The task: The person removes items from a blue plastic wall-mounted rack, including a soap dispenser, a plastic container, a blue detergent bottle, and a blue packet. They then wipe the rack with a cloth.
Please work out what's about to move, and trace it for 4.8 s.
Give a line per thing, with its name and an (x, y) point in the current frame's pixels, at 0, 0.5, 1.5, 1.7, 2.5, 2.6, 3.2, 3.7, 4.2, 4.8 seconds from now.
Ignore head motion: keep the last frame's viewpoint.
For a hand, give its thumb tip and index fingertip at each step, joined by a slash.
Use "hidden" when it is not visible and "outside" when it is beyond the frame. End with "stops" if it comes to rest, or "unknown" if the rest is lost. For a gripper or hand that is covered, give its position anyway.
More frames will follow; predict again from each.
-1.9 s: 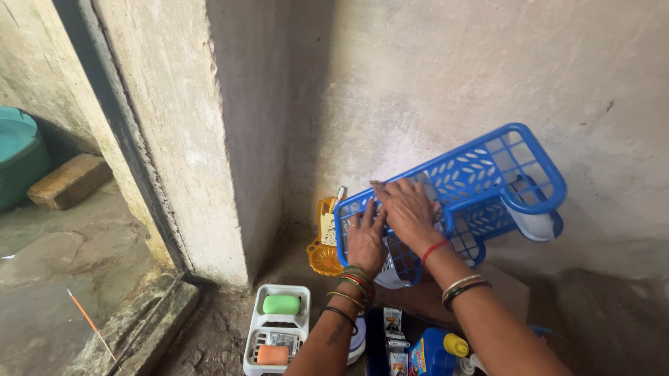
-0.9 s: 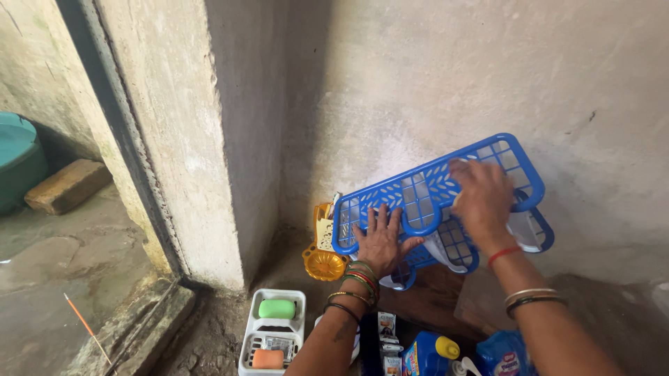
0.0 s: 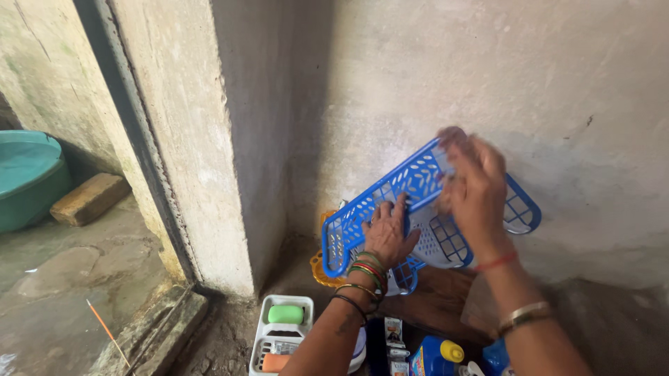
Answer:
blue and white plastic tiered rack: (423, 214) (436, 212) (466, 223) (466, 225) (462, 228) (466, 230) (466, 229) (460, 231) (462, 227) (407, 223)
brown cloth rag: (454, 148) (461, 159) (432, 171) (425, 175) (409, 188) (413, 186) (416, 193) (412, 193) (424, 204) (443, 179)
left hand: (419, 237)/(400, 194) (418, 226)/(425, 189) (422, 234)/(397, 191) (439, 217)/(415, 167) (405, 214)/(403, 162) (408, 211)/(408, 156) (410, 210)/(407, 157) (416, 205)/(400, 168) (407, 208)/(405, 158) (477, 213)/(456, 178)
right hand: (455, 169)/(449, 147) (445, 184)/(450, 155) (446, 180)/(439, 162) (442, 181)/(434, 164) (417, 195)/(410, 186) (424, 196)/(412, 188) (417, 199)/(402, 186) (417, 184)/(405, 182) (429, 203)/(419, 203) (466, 172)/(461, 159)

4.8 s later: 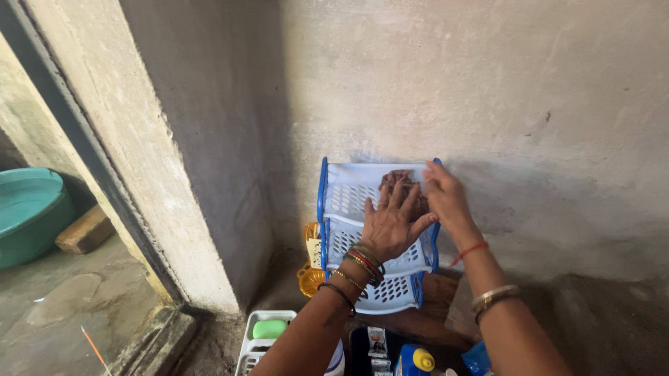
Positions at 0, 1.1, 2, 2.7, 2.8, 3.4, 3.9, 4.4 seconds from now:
blue and white plastic tiered rack: (378, 232) (393, 231) (397, 236) (401, 239) (424, 229) (400, 237) (383, 236) (379, 236)
brown cloth rag: (400, 188) (446, 189) (469, 187) (458, 178) (434, 172) (415, 195) (409, 211) (409, 207)
left hand: (432, 220)/(414, 186) (448, 182)/(441, 178) (447, 176)/(450, 171) (442, 194)/(435, 172) (427, 184)/(417, 160) (353, 203)/(350, 183) (324, 205)/(328, 189) (321, 209)/(327, 193)
right hand: (432, 179)/(427, 166) (456, 208)/(461, 185) (454, 204)/(480, 179) (459, 186)/(453, 176) (438, 185)/(441, 172) (406, 195)/(411, 181) (400, 206)/(407, 199) (408, 214)/(408, 198)

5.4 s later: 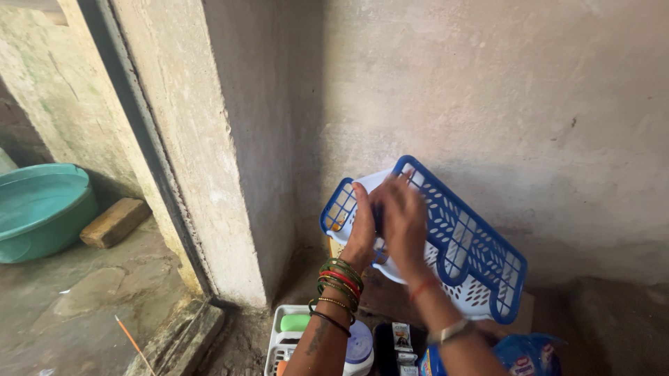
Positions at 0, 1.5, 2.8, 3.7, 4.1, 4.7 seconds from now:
brown cloth rag: (385, 204) (438, 214) (425, 212) (437, 217) (434, 210) (416, 214)
left hand: (355, 185)/(394, 185) (374, 200)/(374, 188) (395, 238)/(411, 213) (441, 243)/(449, 216) (428, 226)/(436, 211) (429, 239)/(425, 207)
right hand: (388, 201)/(385, 181) (436, 209)/(439, 199) (430, 228)/(421, 211) (450, 223)/(452, 205) (437, 235)/(440, 210) (437, 236)/(442, 212)

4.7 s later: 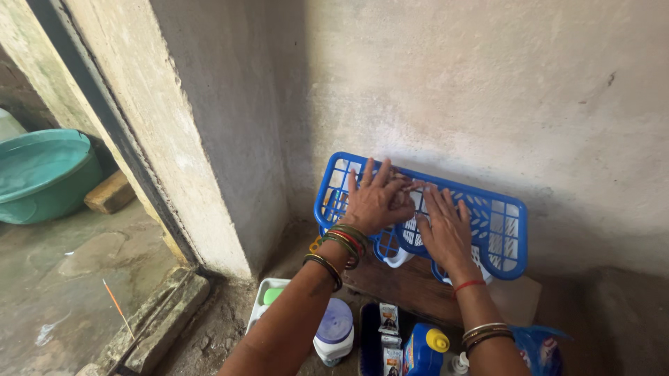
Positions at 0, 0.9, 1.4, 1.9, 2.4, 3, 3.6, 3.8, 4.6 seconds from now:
brown cloth rag: (397, 190) (364, 180) (369, 192) (362, 188) (395, 203) (393, 191) (352, 184) (373, 191) (366, 198)
left hand: (410, 218)/(408, 182) (360, 197)/(373, 179) (378, 212)/(387, 201) (393, 210)/(389, 186) (402, 220)/(412, 196) (399, 208)/(408, 184) (369, 199)/(369, 179) (379, 213)/(380, 186) (372, 215)/(375, 186)

